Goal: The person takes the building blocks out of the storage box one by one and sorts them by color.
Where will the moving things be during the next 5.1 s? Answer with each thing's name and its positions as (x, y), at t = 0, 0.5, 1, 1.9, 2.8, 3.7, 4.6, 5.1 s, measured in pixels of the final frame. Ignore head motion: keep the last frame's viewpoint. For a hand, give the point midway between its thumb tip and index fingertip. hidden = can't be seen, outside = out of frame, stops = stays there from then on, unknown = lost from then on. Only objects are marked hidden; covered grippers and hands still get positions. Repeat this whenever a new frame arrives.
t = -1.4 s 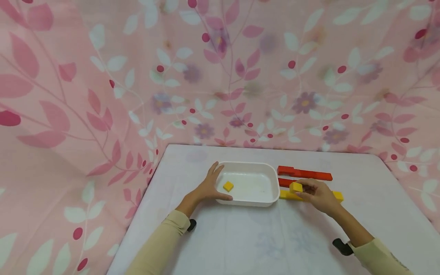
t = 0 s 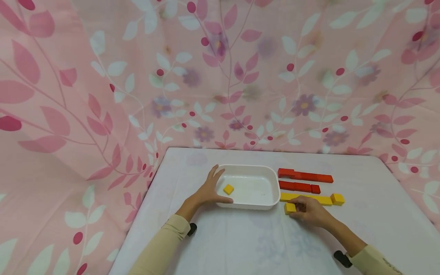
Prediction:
right hand: (288, 211) (292, 208) (293, 193) (265, 187) (238, 186) (227, 186) (225, 190) (226, 190)

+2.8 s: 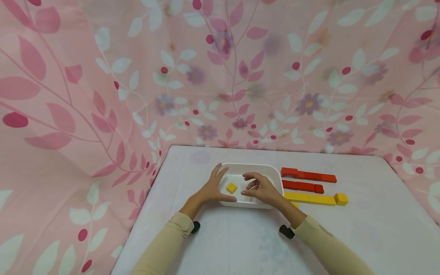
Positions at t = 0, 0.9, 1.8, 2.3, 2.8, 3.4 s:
yellow cube block: (232, 188) (232, 188) (231, 187) (232, 186) (234, 179) (250, 179)
right hand: (241, 185) (230, 185) (228, 189) (229, 189) (232, 181) (248, 182)

